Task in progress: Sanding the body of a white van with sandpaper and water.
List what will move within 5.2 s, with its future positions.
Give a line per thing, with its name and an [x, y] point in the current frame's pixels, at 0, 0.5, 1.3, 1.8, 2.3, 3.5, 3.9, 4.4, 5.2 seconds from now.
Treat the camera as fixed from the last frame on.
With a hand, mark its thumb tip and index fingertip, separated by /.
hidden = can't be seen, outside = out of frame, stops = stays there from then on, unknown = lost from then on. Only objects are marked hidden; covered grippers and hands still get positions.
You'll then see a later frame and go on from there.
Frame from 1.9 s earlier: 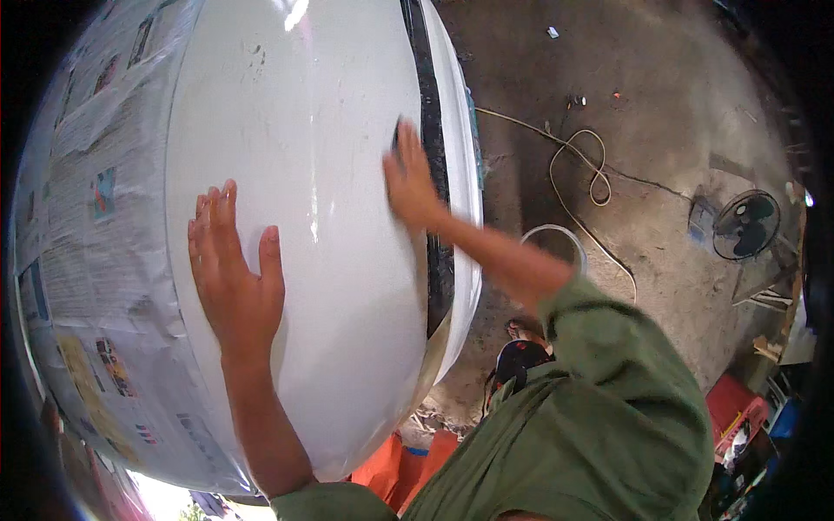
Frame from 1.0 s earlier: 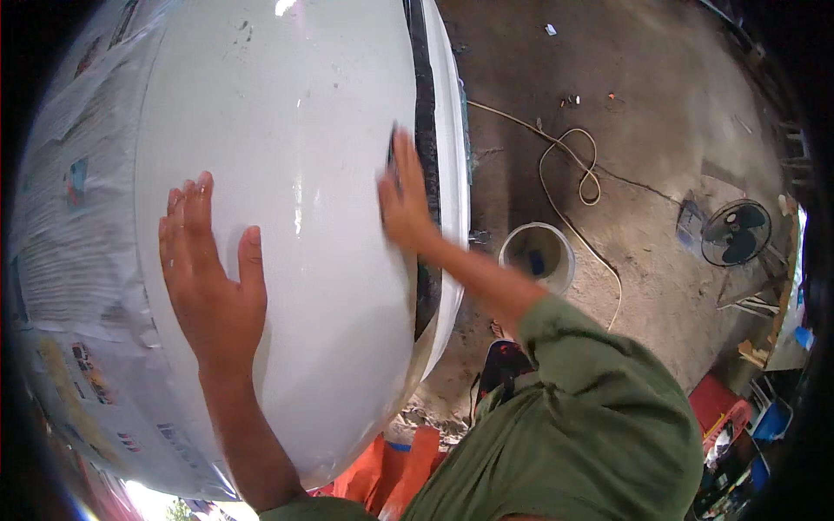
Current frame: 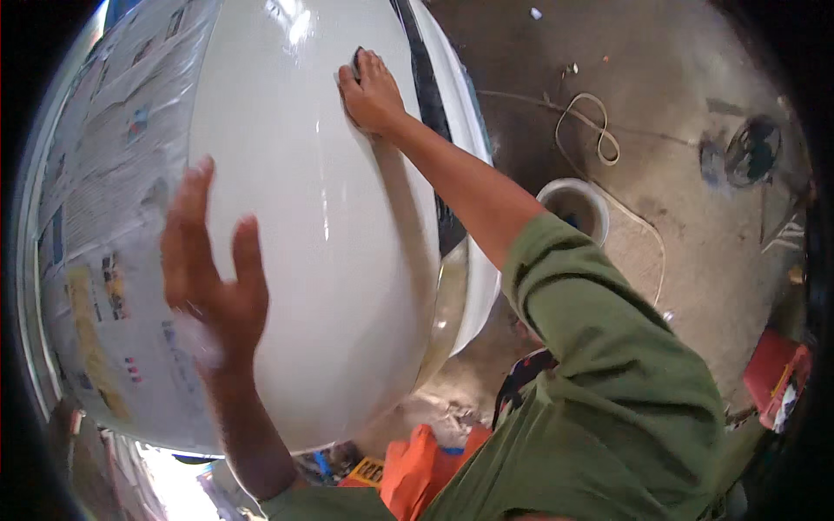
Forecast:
small dark folded sandpaper piece: [360, 64] [363, 165] [393, 214] [412, 188] [399, 232] [718, 242] [692, 123] [675, 82] outside
left hand: [236, 224]/[206, 173] [307, 332]/[288, 297] [314, 318]/[302, 279] [313, 320]/[304, 281] [327, 325]/[293, 278] [238, 349]/[218, 375] [324, 317]/[302, 330] [499, 91]/[481, 97] [563, 45]/[563, 51]
right hand: [333, 98]/[352, 71] [353, 219]/[363, 168] [380, 244]/[401, 200] [392, 220]/[418, 186] [382, 267]/[405, 227] [726, 241]/[718, 246] [696, 119]/[689, 122] [670, 70]/[670, 80] outside

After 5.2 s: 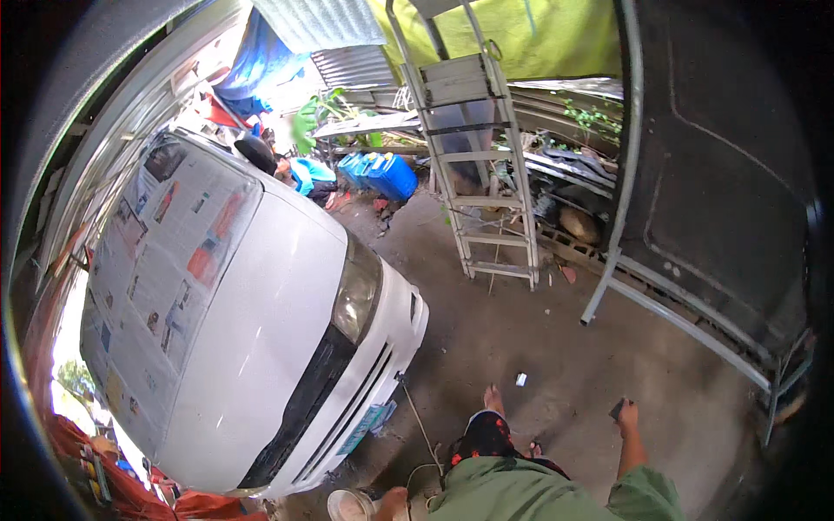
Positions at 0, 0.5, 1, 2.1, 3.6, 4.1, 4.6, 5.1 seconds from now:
small dark folded sandpaper piece: [618, 409] [576, 336] [497, 240] [442, 286] [449, 354] [486, 404] [485, 374] [510, 401]
left hand: [411, 494]/[411, 494] [433, 392]/[432, 397] [426, 313]/[428, 317] [440, 316]/[437, 319] [452, 352]/[437, 355] [493, 382]/[494, 395] [477, 376]/[474, 371] [519, 384]/[518, 398]
right hand: [627, 400]/[622, 406] [572, 328]/[580, 331] [495, 240]/[500, 240] [440, 280]/[438, 284] [467, 261]/[469, 257] [544, 261]/[547, 260] [499, 246]/[503, 249] [504, 253]/[508, 255]

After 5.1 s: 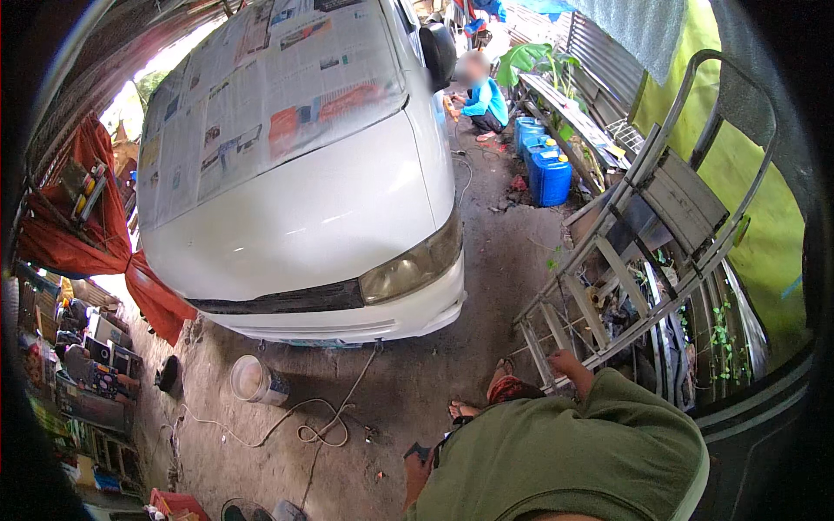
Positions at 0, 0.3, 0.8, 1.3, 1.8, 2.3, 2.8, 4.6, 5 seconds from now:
small dark folded sandpaper piece: [417, 453] [422, 435] [440, 382] [476, 379] [439, 382] [459, 367] [466, 362] [421, 399] [352, 421]
left hand: [436, 453]/[424, 457] [430, 433]/[424, 434] [433, 378]/[438, 369] [463, 369]/[479, 363] [427, 374]/[441, 368] [447, 358]/[462, 352] [456, 351]/[472, 346] [394, 393]/[417, 382] [339, 423]/[350, 415]
right hand: [550, 360]/[550, 363] [543, 357]/[543, 360] [532, 358]/[535, 362] [483, 372]/[483, 341] [498, 351]/[502, 331] [489, 352]/[494, 314] [471, 362]/[475, 308] [450, 359]/[438, 321] [359, 403]/[356, 401]

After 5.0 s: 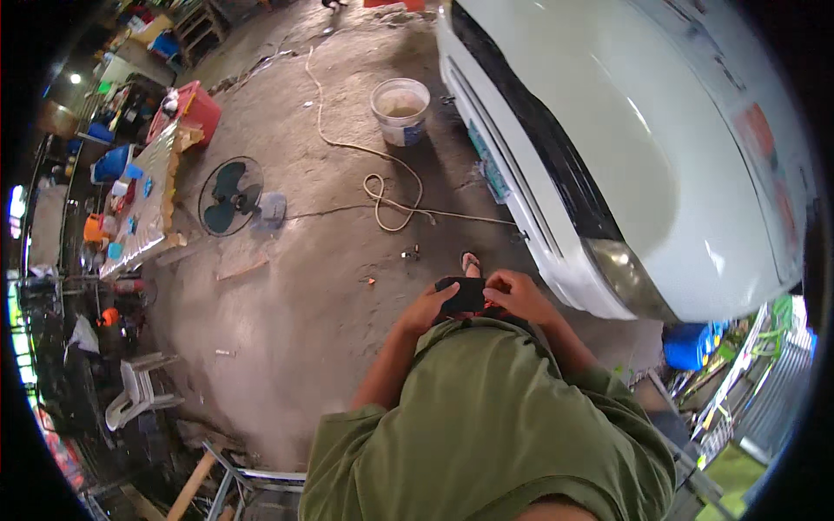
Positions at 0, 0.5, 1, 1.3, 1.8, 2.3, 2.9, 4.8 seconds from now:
small dark folded sandpaper piece: [463, 294] [386, 180] [392, 91] [402, 92] hidden hidden hidden hidden
left hand: [455, 283]/[467, 285] [363, 179]/[378, 183] [258, 198]/[261, 205] [242, 130]/[243, 136] [292, 91]/[292, 97] outside outside [647, 10]/[647, 11]
right hand: [490, 296]/[488, 288] [409, 174]/[413, 175] [398, 90]/[402, 94] [406, 97]/[411, 99] [390, 47]/[395, 51] [410, 67]/[414, 74] outside [669, 41]/[668, 42]

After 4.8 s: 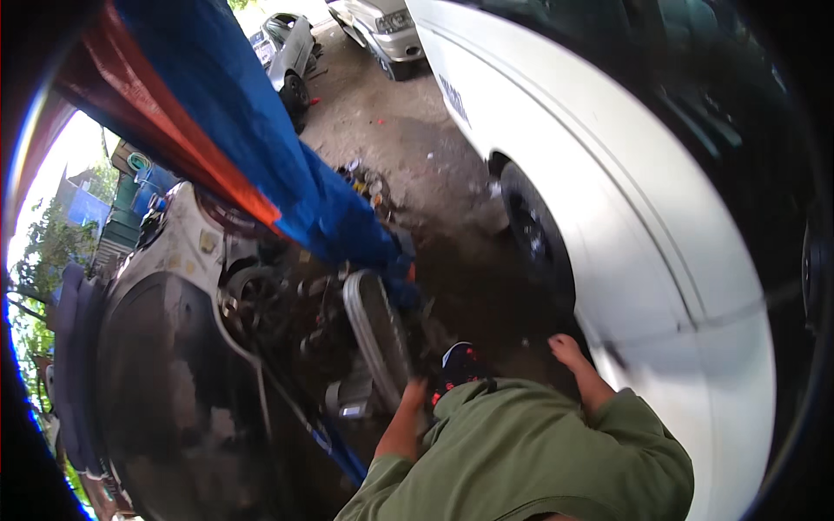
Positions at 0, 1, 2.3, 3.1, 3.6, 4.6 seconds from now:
left hand: [427, 378]/[427, 371] [400, 179]/[404, 183] [340, 176]/[345, 176] [275, 199]/[275, 199] [276, 185]/[277, 187] [263, 191]/[264, 191]
right hand: [550, 343]/[551, 347] [421, 114]/[422, 116] [295, 132]/[295, 132] [212, 176]/[212, 178] [194, 191]/[194, 192] [190, 193]/[189, 194]

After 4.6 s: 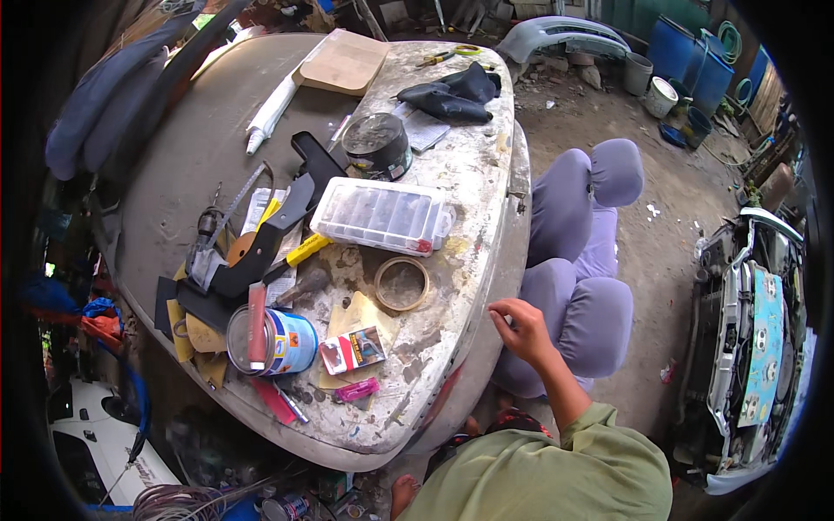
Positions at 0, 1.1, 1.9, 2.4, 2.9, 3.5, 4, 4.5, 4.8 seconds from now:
black sandpaper sheet with tan printed back: [206, 335] [206, 335] [222, 352] [186, 333] [184, 410] stops
gray sandpaper sheet with brown back: hidden [205, 352] [205, 352] [205, 352] [205, 352] [213, 351] [212, 349] [206, 332] [195, 334]
left hand: [413, 478]/[413, 477] [425, 482]/[425, 481] [431, 487]/[432, 484] [430, 486]/[432, 484] [425, 480]/[426, 478] [439, 486]/[441, 483] [431, 480]/[433, 478] [435, 486]/[438, 484] [424, 483]/[426, 480]
right hand: [496, 314]/[496, 310] [408, 304]/[401, 304] [215, 333]/[213, 329] [196, 267]/[181, 270] [189, 332]/[175, 327] [217, 351]/[210, 346] [210, 342]/[207, 343] [199, 326]/[188, 325] [186, 330]/[176, 326]

